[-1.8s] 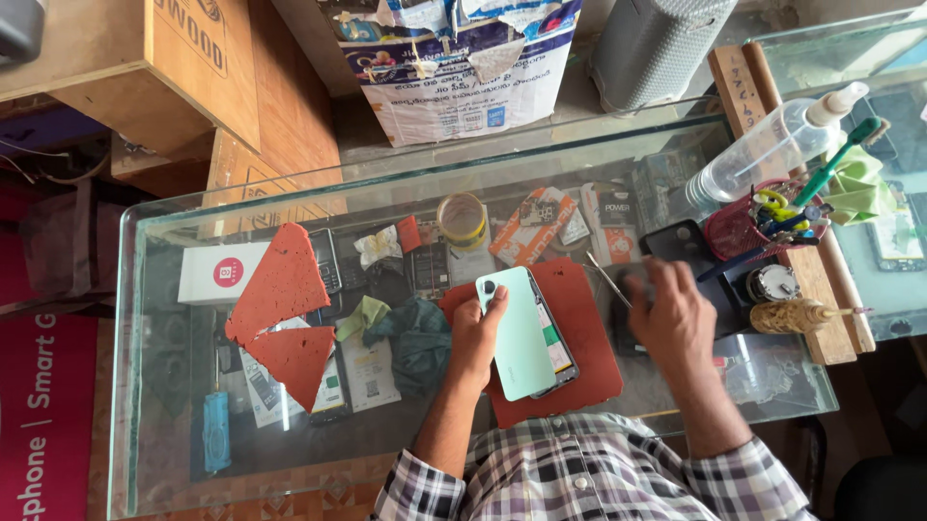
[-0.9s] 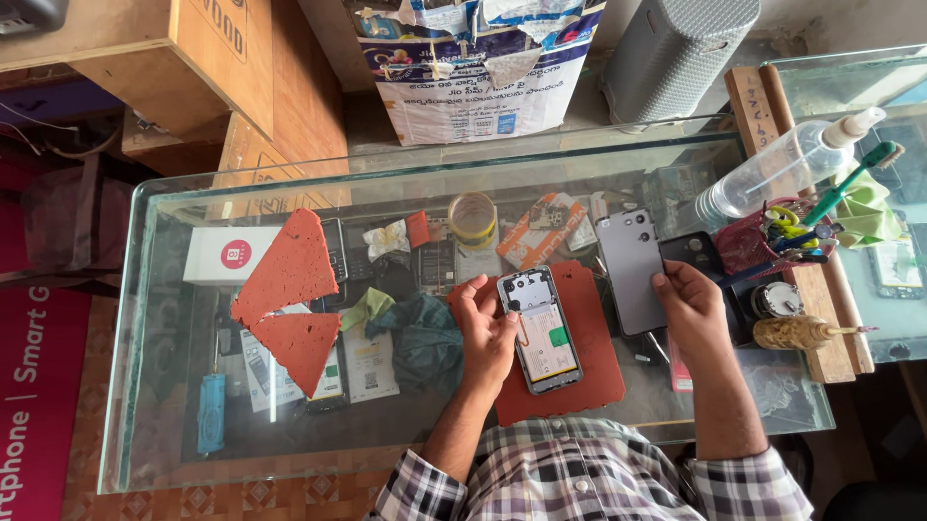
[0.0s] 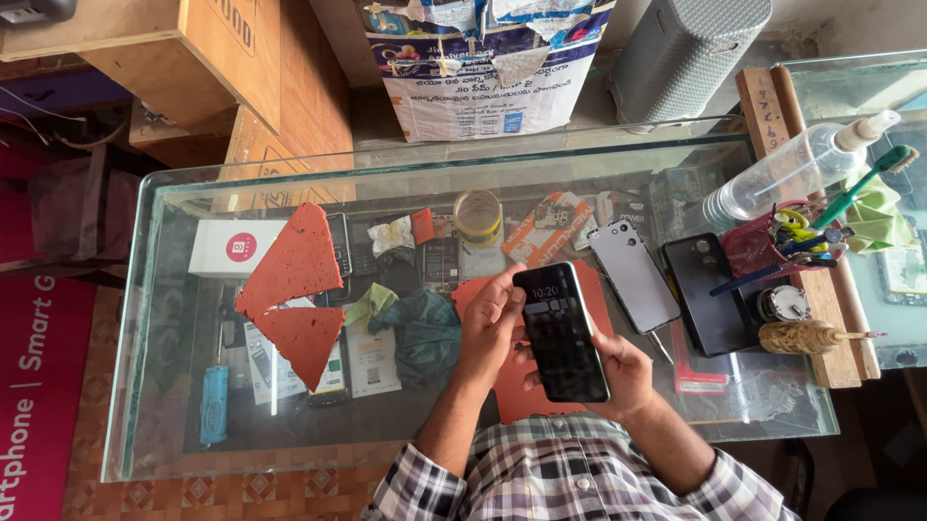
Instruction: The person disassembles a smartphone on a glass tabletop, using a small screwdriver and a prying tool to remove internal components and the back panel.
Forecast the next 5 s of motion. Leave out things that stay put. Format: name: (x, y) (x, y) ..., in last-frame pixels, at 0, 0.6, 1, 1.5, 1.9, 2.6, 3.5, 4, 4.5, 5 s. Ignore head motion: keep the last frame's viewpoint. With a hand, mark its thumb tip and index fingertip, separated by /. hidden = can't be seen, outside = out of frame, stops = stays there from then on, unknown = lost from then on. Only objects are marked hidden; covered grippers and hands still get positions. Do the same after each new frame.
smartphone with exposed internals: (561, 333) (565, 311) (578, 319) (560, 312) (565, 315) (572, 304) (573, 309) (553, 302) (532, 300) (528, 312)
small blue screwdriver: hidden hidden hidden hidden hidden hidden hidden (707, 287) (580, 345) (551, 331)
left hand: (516, 293)/(522, 269) (517, 302)/(568, 307) (532, 303)/(588, 307) (515, 301)/(576, 306) (519, 299)/(584, 310) (509, 294)/(521, 288) (532, 368)/(493, 286) (533, 343)/(489, 283) (519, 351)/(495, 289) (520, 354)/(492, 287)
right hand: (603, 324)/(537, 312) (574, 317)/(587, 279) (630, 267)/(599, 289) (586, 329)/(572, 282) (638, 263)/(597, 279) (582, 325)/(580, 291) (820, 225)/(830, 213) (738, 286)/(753, 291) (574, 356)/(600, 338) (547, 341)/(565, 322)

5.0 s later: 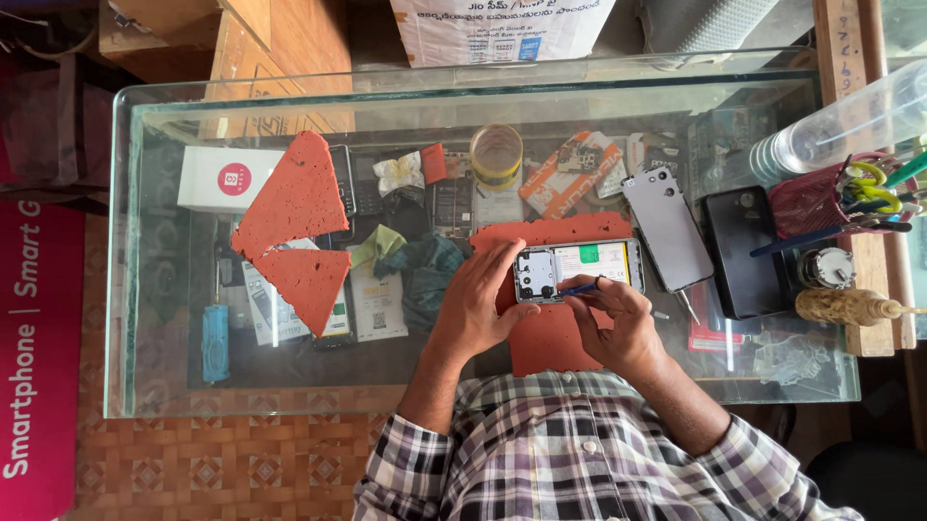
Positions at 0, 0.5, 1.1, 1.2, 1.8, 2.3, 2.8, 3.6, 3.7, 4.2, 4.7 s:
smartphone with exposed internals: (578, 271) (619, 262) stops
phone back panel, mint green with grey inside: (668, 229) (668, 229) (670, 225) (667, 222) (518, 162) (425, 271) (448, 294) (493, 298) (493, 298) (493, 298) (485, 274)
small blue screwdriver: (579, 289) (558, 299) (565, 294) (565, 300) (557, 304) (554, 292) (556, 293) (582, 275) (583, 273) (585, 271) (592, 273)
large triangular red foam piece: (295, 197) (295, 197) (295, 197) (295, 197) (295, 197) (295, 197) (295, 197) (295, 197) (295, 197) (275, 203) (268, 209)
small triangular red foam piece: (309, 282) (309, 282) (309, 282) (309, 282) (309, 282) (309, 282) (309, 282) (309, 282) (309, 282) (274, 282) (280, 283)
left hand: (544, 312)/(515, 241) (536, 224)/(535, 194) (618, 189)/(621, 186) (618, 192)/(614, 185) (518, 205)/(501, 201) (462, 315)/(444, 304) (516, 342)/(487, 286) (461, 265)/(447, 229) (420, 234)/(404, 198) (360, 241)/(346, 211) (499, 308)/(470, 251)
right hand: (573, 300)/(597, 280) (557, 306)/(564, 295) (566, 302)/(575, 298) (571, 309)/(571, 307) (569, 316)/(562, 311) (569, 305)/(566, 294) (560, 300)/(571, 280) (576, 291)/(585, 272) (575, 286)/(588, 267) (581, 281)/(595, 259) (598, 281)/(608, 263)

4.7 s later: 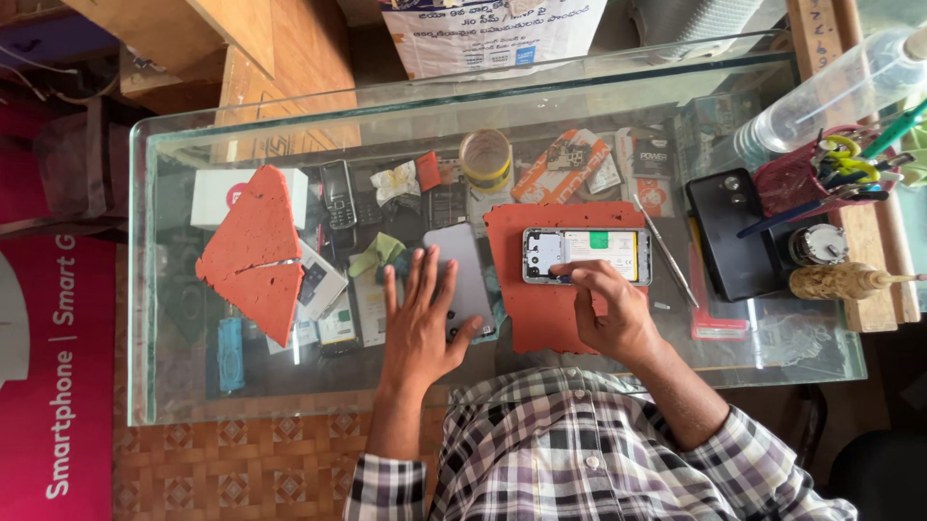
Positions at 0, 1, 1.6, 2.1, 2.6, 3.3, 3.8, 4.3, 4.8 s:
smartphone with exposed internals: (587, 256) (572, 267) (563, 262) stops
small blue screwdriver: (565, 278) (555, 284) (567, 275) (593, 260) (568, 250) (544, 260) (544, 262) (537, 267) (542, 255)
left hand: (479, 316)/(448, 261) (547, 312)/(527, 241) (538, 303)/(530, 288) (550, 293)/(536, 288) (481, 280)/(472, 272) (442, 301)/(445, 279) (539, 308)/(513, 258) (531, 298)/(513, 252) (539, 304)/(515, 263)
right hand: (574, 285)/(577, 267) (552, 293)/(562, 266) (566, 289)/(580, 254) (587, 275)/(617, 231) (557, 268)/(586, 238) (540, 268)/(543, 253) (542, 269)/(545, 257) (526, 279)/(526, 261) (536, 265)/(548, 243)

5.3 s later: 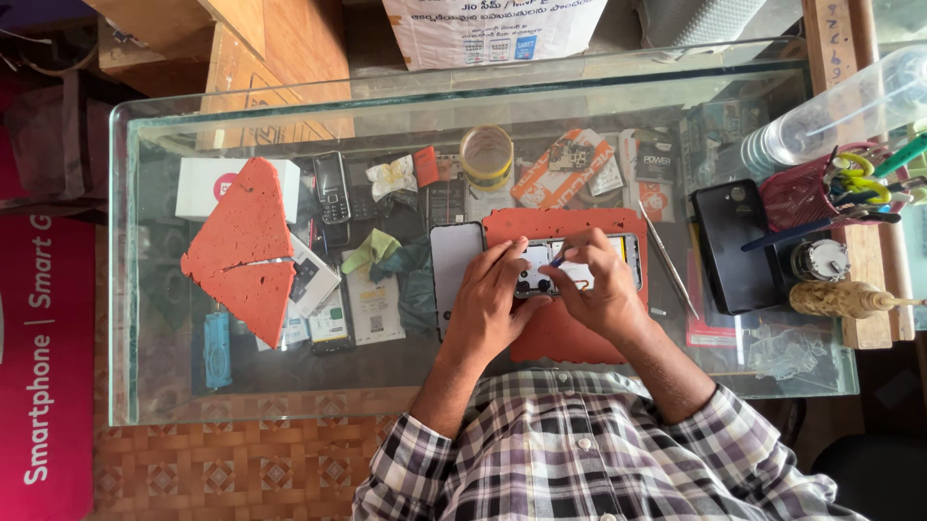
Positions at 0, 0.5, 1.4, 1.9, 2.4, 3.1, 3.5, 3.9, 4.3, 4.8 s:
small blue screwdriver: (559, 258) (556, 263) (554, 266) (554, 265) (584, 250) (576, 220) (556, 236) (545, 232) stops
left hand: (549, 301)/(525, 258) (548, 299)/(526, 262) (550, 303)/(525, 259) (549, 305)/(527, 262) (550, 278)/(536, 265) (518, 266)/(512, 259) (458, 279)/(454, 277) (492, 277)/(475, 245) (543, 303)/(515, 216) (544, 305)/(516, 227)
right hand: (544, 273)/(563, 252) (546, 268)/(562, 253) (555, 273)/(555, 257) (555, 276)/(564, 255) (583, 261)/(604, 231) (570, 234)/(598, 198) (554, 242)/(571, 221) (549, 241)/(553, 228) stops

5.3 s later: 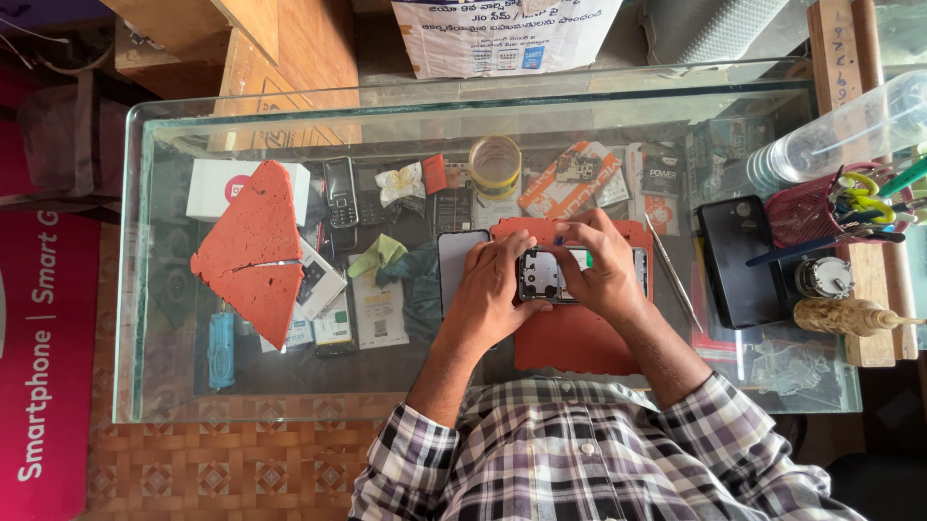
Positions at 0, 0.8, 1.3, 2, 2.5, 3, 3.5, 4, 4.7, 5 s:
small blue screwdriver: (559, 237) (568, 239) (605, 231) (555, 255) (541, 275) (532, 278) (521, 278) (530, 263) (532, 274) (544, 313)
left hand: (549, 309)/(525, 234) (551, 293)/(530, 245) (554, 258)/(545, 255) (458, 282)/(450, 274) (462, 292)/(457, 280) (486, 298)/(469, 260) (538, 312)/(505, 257) (537, 312)/(502, 256) stops
right hand: (552, 247)/(561, 225) (567, 251)/(580, 218) (592, 250)/(628, 207) (548, 270)/(575, 232) (539, 278)/(543, 257) (534, 285)/(534, 276) (539, 283)/(534, 274) (533, 277)/(535, 250) (531, 284)/(538, 252) (545, 300)/(523, 263)

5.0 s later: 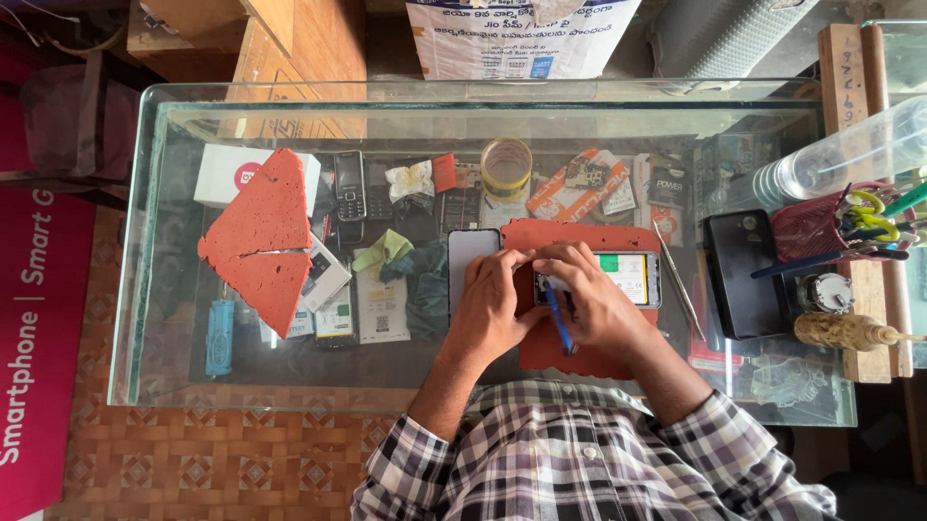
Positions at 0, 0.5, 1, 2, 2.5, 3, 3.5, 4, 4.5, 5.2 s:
small blue screwdriver: (558, 314) (576, 337) hidden hidden hidden (592, 333) (608, 270) (584, 244) (560, 257) (566, 252)
left hand: (544, 309)/(525, 257) (556, 318)/(540, 268) (479, 291)/(482, 269) (605, 328)/(607, 302) (577, 338)/(595, 318) (531, 316)/(536, 296) (564, 307)/(547, 280) (572, 314)/(545, 283) (564, 316)/(545, 284) (573, 311)/(547, 281)
right hand: (558, 302)/(541, 263) (556, 281)/(556, 268) (530, 282)/(535, 275) (687, 295)/(561, 328) (681, 316)/(580, 335) (608, 350)/(616, 340) (606, 276)/(637, 250) (570, 256)/(606, 230) (547, 271)/(570, 244) (556, 253)/(565, 237)

